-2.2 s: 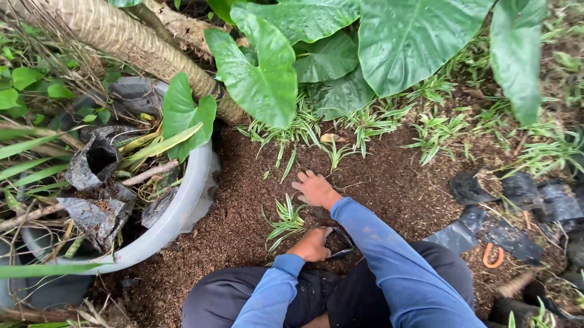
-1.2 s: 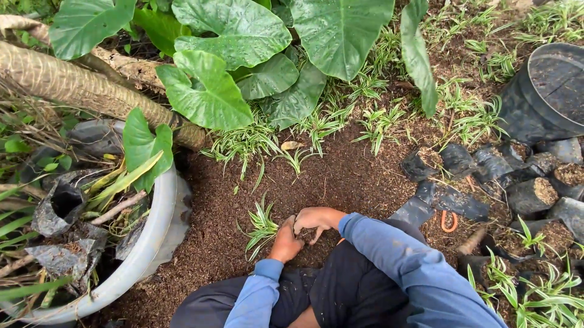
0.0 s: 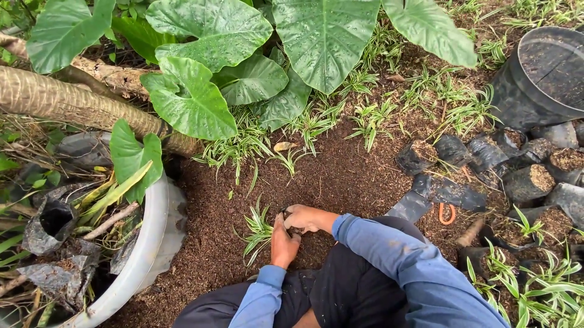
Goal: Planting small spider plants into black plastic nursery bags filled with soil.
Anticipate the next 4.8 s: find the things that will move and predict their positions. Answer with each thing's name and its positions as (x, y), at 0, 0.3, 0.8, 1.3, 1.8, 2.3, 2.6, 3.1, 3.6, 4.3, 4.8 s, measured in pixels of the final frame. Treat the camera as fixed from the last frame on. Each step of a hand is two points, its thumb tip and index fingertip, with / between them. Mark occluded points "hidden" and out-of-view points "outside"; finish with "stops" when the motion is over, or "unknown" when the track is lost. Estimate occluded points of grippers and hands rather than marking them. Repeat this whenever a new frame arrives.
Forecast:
black plastic nursery bag: (292, 224) (292, 227) (293, 228) (295, 231) (295, 232) (290, 226) (292, 225) (293, 227) (293, 225) (246, 217) (218, 222)
left hand: (296, 237)/(281, 215) (298, 239)/(283, 216) (299, 241)/(283, 217) (300, 242)/(286, 219) (301, 242)/(286, 217) (288, 238)/(277, 212) (287, 236)/(281, 211) (286, 241)/(284, 217) (290, 240)/(282, 213) (242, 227)/(227, 206) (215, 236)/(196, 221)
right hand: (284, 226)/(290, 210) (291, 226)/(288, 211) (298, 230)/(289, 213) (299, 226)/(295, 222) (299, 234)/(296, 213) (294, 218)/(302, 214) (295, 215)/(298, 215) (302, 212)/(299, 215) (293, 212)/(296, 212) (292, 202)/(295, 197) (274, 244)/(277, 228)

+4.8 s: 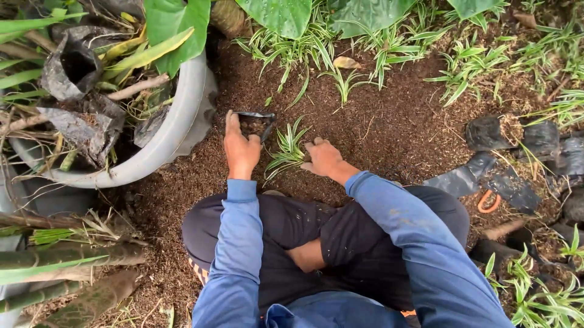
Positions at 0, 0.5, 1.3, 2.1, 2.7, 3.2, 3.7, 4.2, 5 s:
black plastic nursery bag: (256, 126) (260, 127) (274, 125) (300, 133) (307, 144) stops
small spider plant: (288, 151) (342, 89) (378, 70) stops
left hand: (250, 140)/(233, 116) (256, 137)/(241, 116) (265, 135)/(254, 115) (290, 144)/(284, 120) (300, 157)/(299, 134) (303, 156)/(297, 134) (300, 152)/(296, 133) (303, 145)/(297, 131) (293, 153)/(296, 141)
right hand: (303, 166)/(310, 151) (340, 109)/(342, 109) (302, 153)/(289, 139) (316, 165)/(312, 155) (302, 149)/(301, 137) (308, 145)/(308, 141) unknown

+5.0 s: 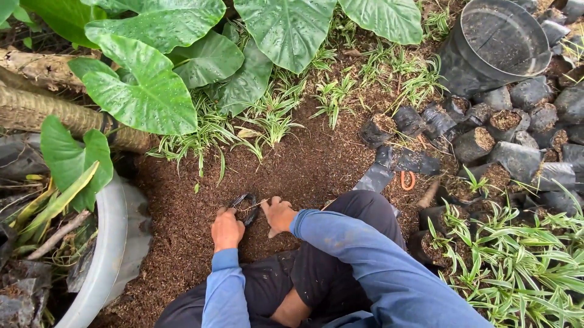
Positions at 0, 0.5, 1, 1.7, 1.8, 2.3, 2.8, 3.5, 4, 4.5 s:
left hand: (236, 223)/(234, 212) (238, 218)/(230, 205) (239, 222)/(229, 207) (237, 221)/(227, 207) (237, 221)/(227, 206) (239, 222)/(228, 207) (230, 223)/(220, 211) (227, 212)/(228, 215) (227, 219)/(228, 215) (232, 221)/(235, 218)
right hand: (269, 235)/(265, 201) (270, 208)/(266, 199) (232, 209)/(228, 194) (248, 207)/(250, 201) (250, 203)/(250, 198) (237, 211)/(236, 213) (245, 209)/(248, 200) (238, 206)/(233, 208) (259, 206)/(248, 207) (261, 207)/(255, 212)

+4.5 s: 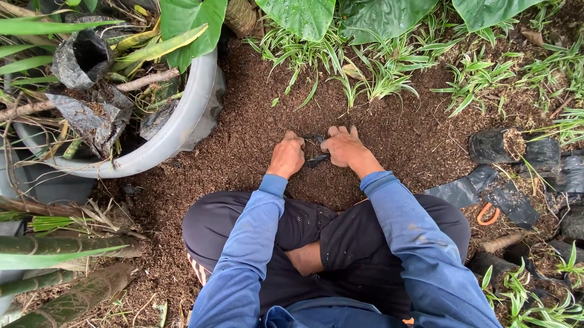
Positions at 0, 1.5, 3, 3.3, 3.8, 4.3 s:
left hand: (301, 152)/(304, 150) (304, 153)/(308, 137) (303, 155)/(301, 135) (303, 154)/(300, 135) (305, 150)/(298, 130) (301, 139)/(294, 131)
right hand: (336, 155)/(326, 156) (327, 140)/(328, 140) (317, 147)/(321, 133) (313, 151)/(307, 134) (332, 138)/(331, 131) (305, 193)/(321, 171)

